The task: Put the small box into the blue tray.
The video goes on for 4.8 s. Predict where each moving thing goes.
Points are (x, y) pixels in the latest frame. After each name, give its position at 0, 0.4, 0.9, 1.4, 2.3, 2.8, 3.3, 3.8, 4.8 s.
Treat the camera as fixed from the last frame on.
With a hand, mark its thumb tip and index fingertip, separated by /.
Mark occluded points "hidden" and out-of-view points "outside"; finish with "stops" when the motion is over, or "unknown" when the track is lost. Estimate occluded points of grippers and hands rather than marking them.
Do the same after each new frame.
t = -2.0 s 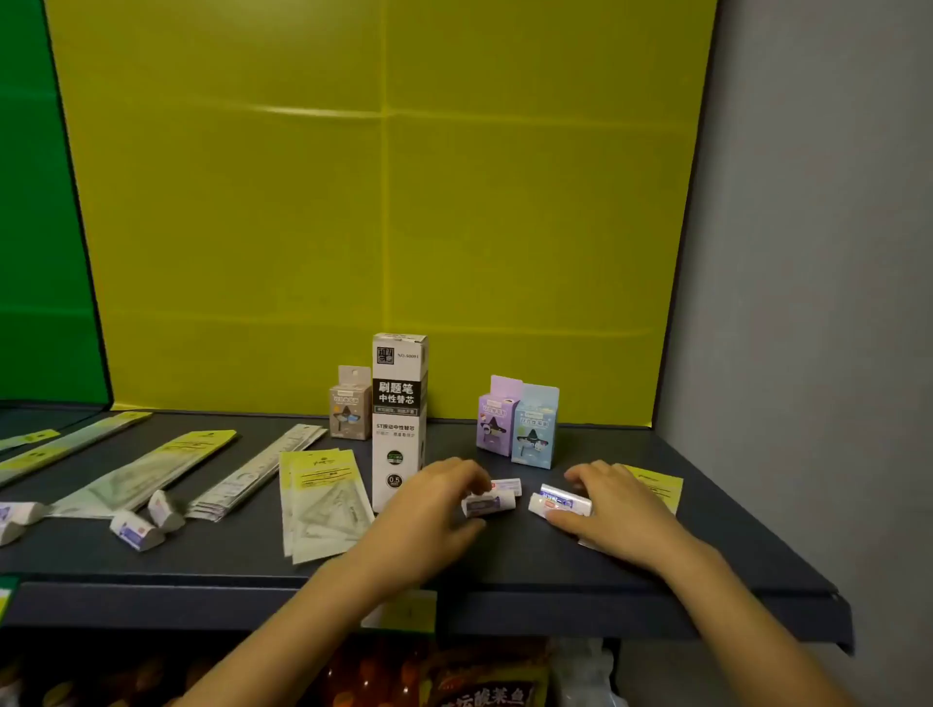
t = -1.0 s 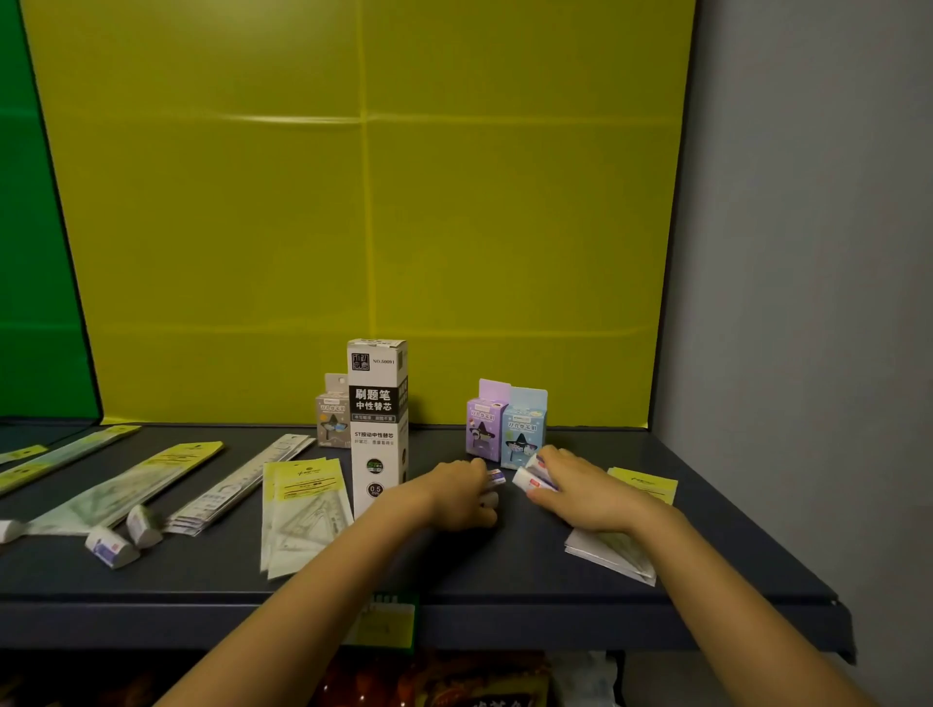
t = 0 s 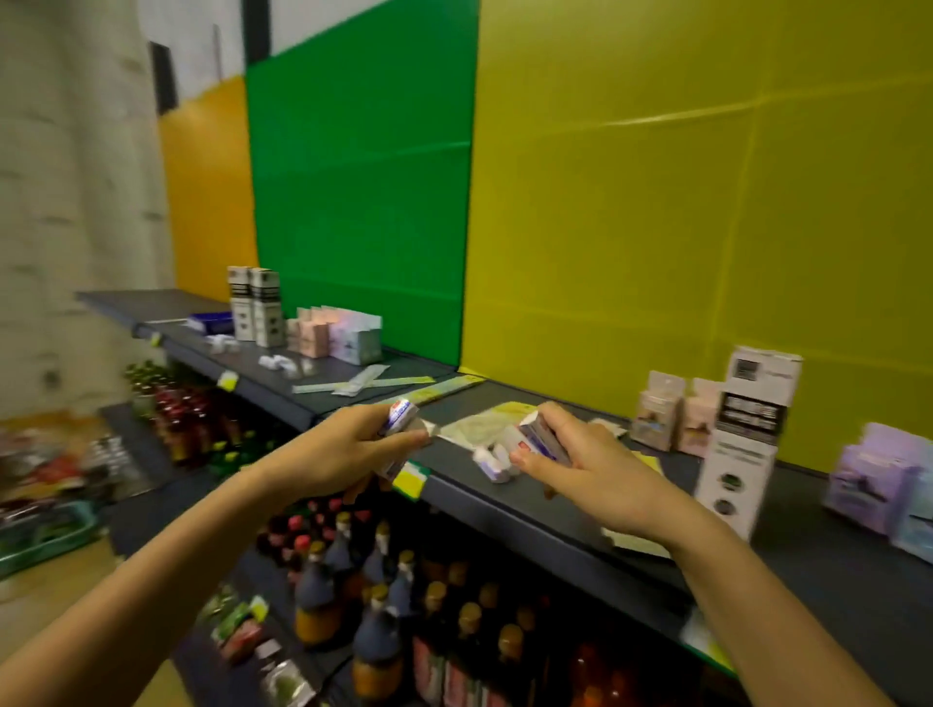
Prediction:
pair of white and blue boxed erasers: (401, 426) (153, 416) (44, 384) (49, 319) (180, 285) (235, 291) (252, 305) (254, 308) (246, 304)
pair of white and blue boxed erasers: (535, 439) (299, 403) (189, 368) (178, 322) (222, 288) (253, 299) (263, 308) (266, 312) (254, 310)
left hand: (429, 429)/(405, 449) (177, 415)/(175, 427) (69, 381)/(58, 398) (66, 324)/(64, 334) (187, 290)/(181, 294) (236, 299)/(230, 296) (253, 315)/(243, 303) (257, 317)/(246, 309) (244, 302)/(250, 302)
right hand: (505, 442)/(529, 450) (272, 397)/(291, 415) (166, 359)/(183, 368) (162, 314)/(180, 324) (215, 288)/(226, 293) (248, 300)/(257, 299) (257, 309)/(267, 308) (260, 312)/(270, 310) (249, 309)/(258, 304)

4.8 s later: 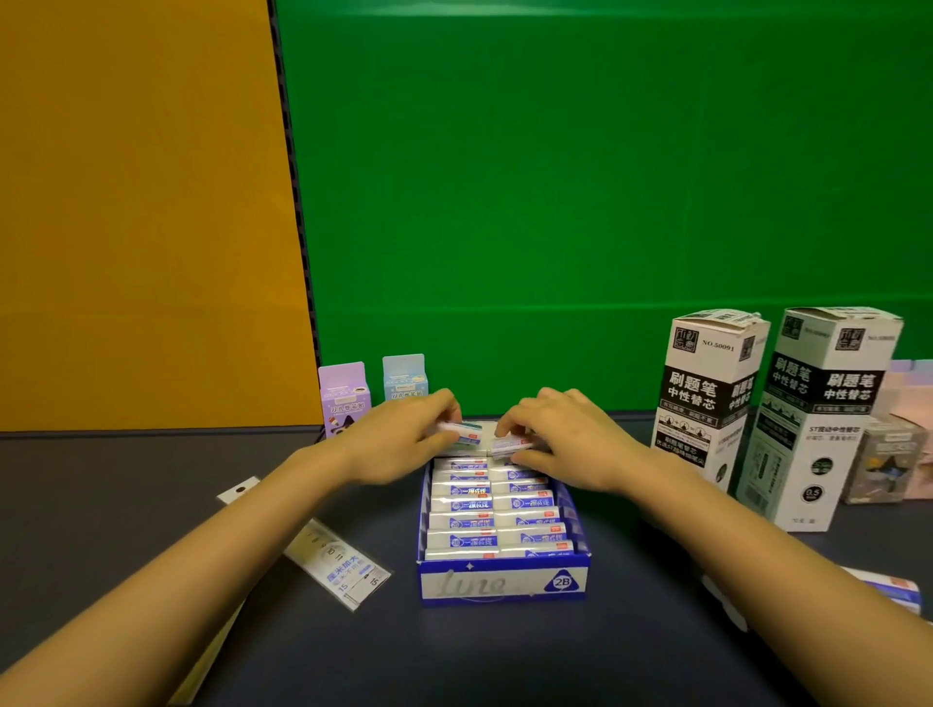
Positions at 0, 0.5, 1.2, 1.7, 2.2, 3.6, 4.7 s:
pair of white and blue boxed erasers: (461, 434) (454, 438) (463, 451) (473, 456) hidden hidden hidden
pair of white and blue boxed erasers: (725, 601) (725, 601) (725, 601) (725, 601) (725, 601) (705, 524) (427, 442)
pair of white and blue boxed erasers: (883, 590) (883, 590) (883, 590) (883, 590) hidden (815, 539) (526, 454)
left hand: (461, 431)/(457, 423) (463, 446)/(459, 432) (470, 459)/(469, 441) (477, 453)/(476, 448) (637, 499)/(636, 467) (747, 541)/(706, 540) (446, 460)/(436, 458)
right hand: (504, 448)/(492, 421) (521, 449)/(496, 438) (519, 454)/(500, 446) (520, 452)/(505, 451) (732, 514)/(695, 504) (804, 574)/(795, 544) (511, 466)/(499, 440)

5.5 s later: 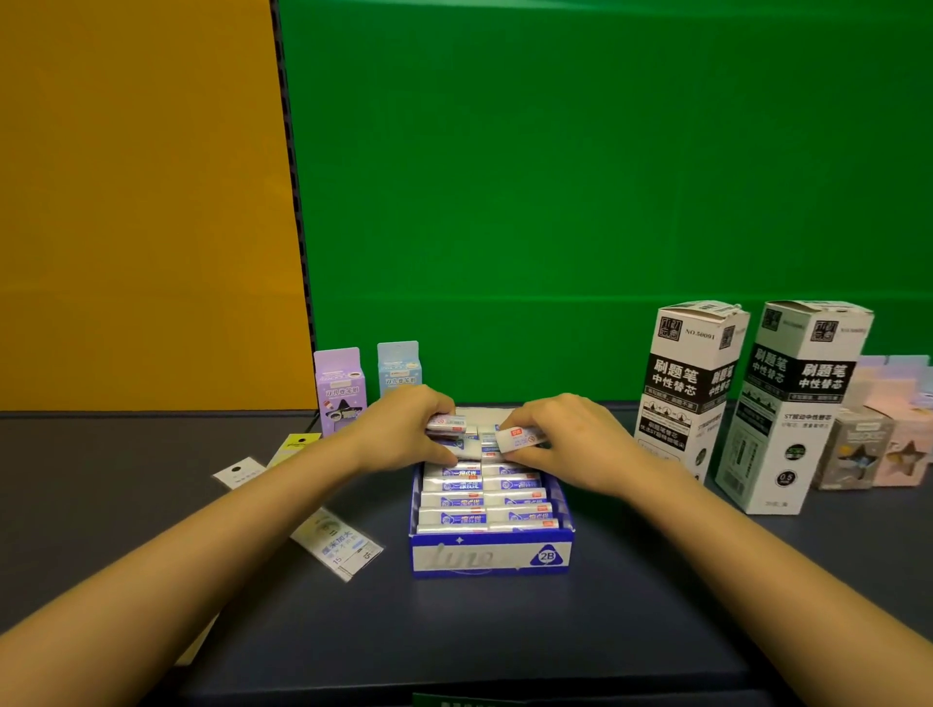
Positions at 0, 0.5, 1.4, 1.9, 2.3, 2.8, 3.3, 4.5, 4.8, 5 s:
pair of white and blue boxed erasers: (449, 433) (446, 434) (449, 449) (461, 458) (464, 460) (472, 469) (472, 469) hidden hidden hidden
pair of white and blue boxed erasers: (515, 440) (516, 437) (506, 458) (503, 459) (500, 460) (516, 464) (516, 464) hidden hidden hidden
left hand: (460, 458)/(447, 441) (468, 442)/(443, 442) (464, 447)/(468, 428) (474, 458)/(473, 437) (466, 457)/(473, 445) (421, 434)/(427, 433) (536, 493)/(508, 496) outside outside outside
right hand: (497, 447)/(490, 429) (499, 442)/(492, 423) (499, 464)/(487, 442) (504, 461)/(498, 455) (513, 461)/(503, 460) (504, 445)/(497, 450) (698, 504)/(677, 496) outside outside outside

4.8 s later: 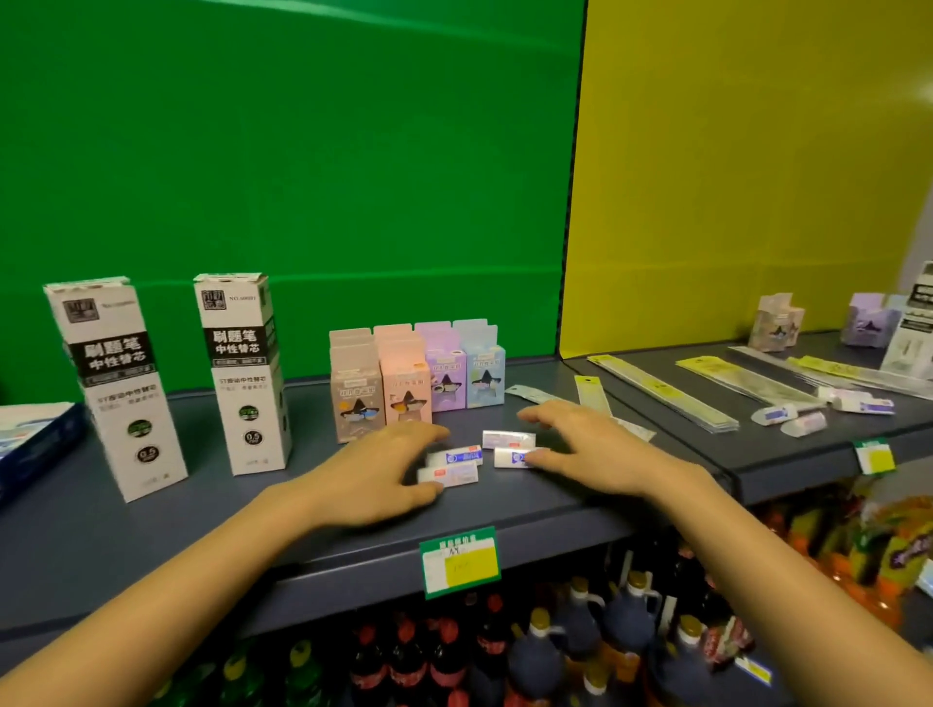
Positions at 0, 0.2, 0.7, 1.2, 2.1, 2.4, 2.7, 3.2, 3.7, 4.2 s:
pair of white and blue boxed erasers: (452, 466) (459, 463) (466, 454) (427, 445) outside outside outside outside outside outside
pair of white and blue boxed erasers: (512, 449) (509, 447) (503, 437) (510, 424) (84, 493) outside outside outside outside outside
left hand: (448, 479)/(458, 425) (463, 474)/(474, 441) (468, 482)/(452, 454) (446, 448)/(435, 449) outside outside outside outside outside outside
right hand: (521, 454)/(513, 412) (500, 460)/(491, 423) (495, 456)/(510, 440) (490, 437)/(515, 436) (63, 495)/(93, 493) outside outside outside outside outside

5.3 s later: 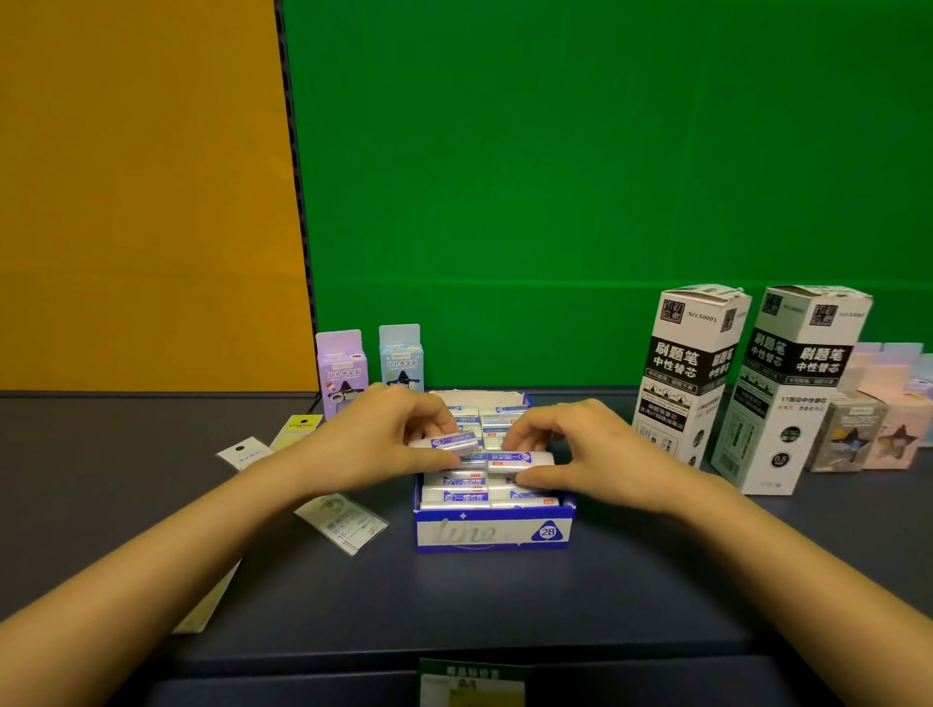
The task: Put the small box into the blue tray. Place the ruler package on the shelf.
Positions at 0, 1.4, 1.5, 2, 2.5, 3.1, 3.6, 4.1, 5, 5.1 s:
pair of white and blue boxed erasers: (450, 448) (456, 469) (452, 463) (452, 463) hidden hidden hidden hidden hidden hidden
ruler package with yellow label: (259, 488) (259, 488) (259, 488) (259, 488) (176, 520) (176, 516) (173, 517) (96, 452) outside outside
white clear ruler package: (308, 499) (308, 499) (308, 499) (308, 499) (289, 498) (298, 469) (361, 429) (397, 409) outside outside
left hand: (467, 457)/(464, 433) (450, 449)/(448, 447) (401, 434)/(394, 441) (258, 518)/(221, 513) (231, 536)/(189, 544) (238, 519)/(197, 524) (234, 525)/(180, 509) (169, 447)/(192, 444) outside outside
right hand: (511, 474)/(497, 441) (504, 458)/(495, 453) (479, 440)/(467, 435) (280, 489)/(325, 476) (271, 512)/(327, 483) (285, 485)/(314, 462) (348, 443)/(362, 439) (382, 422)/(401, 419) outside outside

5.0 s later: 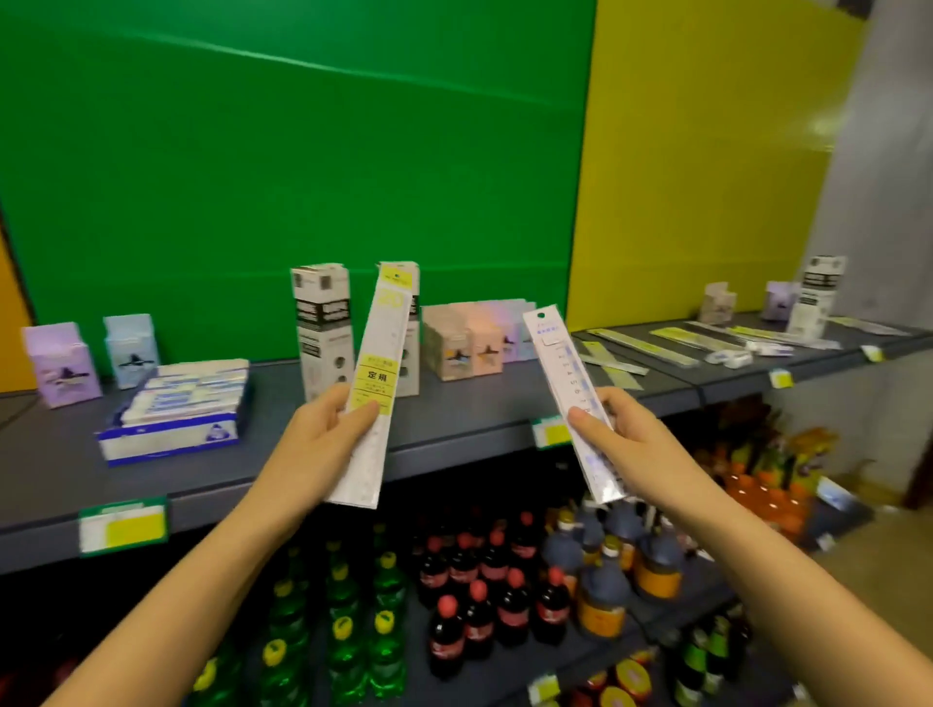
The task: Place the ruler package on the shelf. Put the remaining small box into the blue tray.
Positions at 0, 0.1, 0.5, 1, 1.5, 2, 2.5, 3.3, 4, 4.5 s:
ruler package with yellow label: (375, 383) (439, 395) (606, 381) (693, 331) (691, 313) (674, 319) (663, 327) (706, 322) stops
white clear ruler package: (574, 404) (641, 408) (815, 407) (853, 344) (804, 311) (768, 298) (745, 319) (770, 314) stops
left hand: (380, 396)/(395, 392) (442, 404)/(459, 402) (589, 387)/(606, 401) (685, 341)/(684, 358) (683, 319)/(674, 339) (657, 321)/(663, 339) (649, 329)/(653, 346) (700, 315)/(690, 328) (732, 363)/(718, 355) (736, 352)/(712, 355)
right hand: (568, 406)/(562, 401) (632, 411)/(626, 405) (804, 406)/(796, 399) (849, 339)/(836, 341) (802, 309)/(788, 314) (753, 303)/(754, 310) (735, 317)/(722, 319) (747, 310)/(733, 306) (757, 350)/(743, 343) (761, 338)/(765, 335)

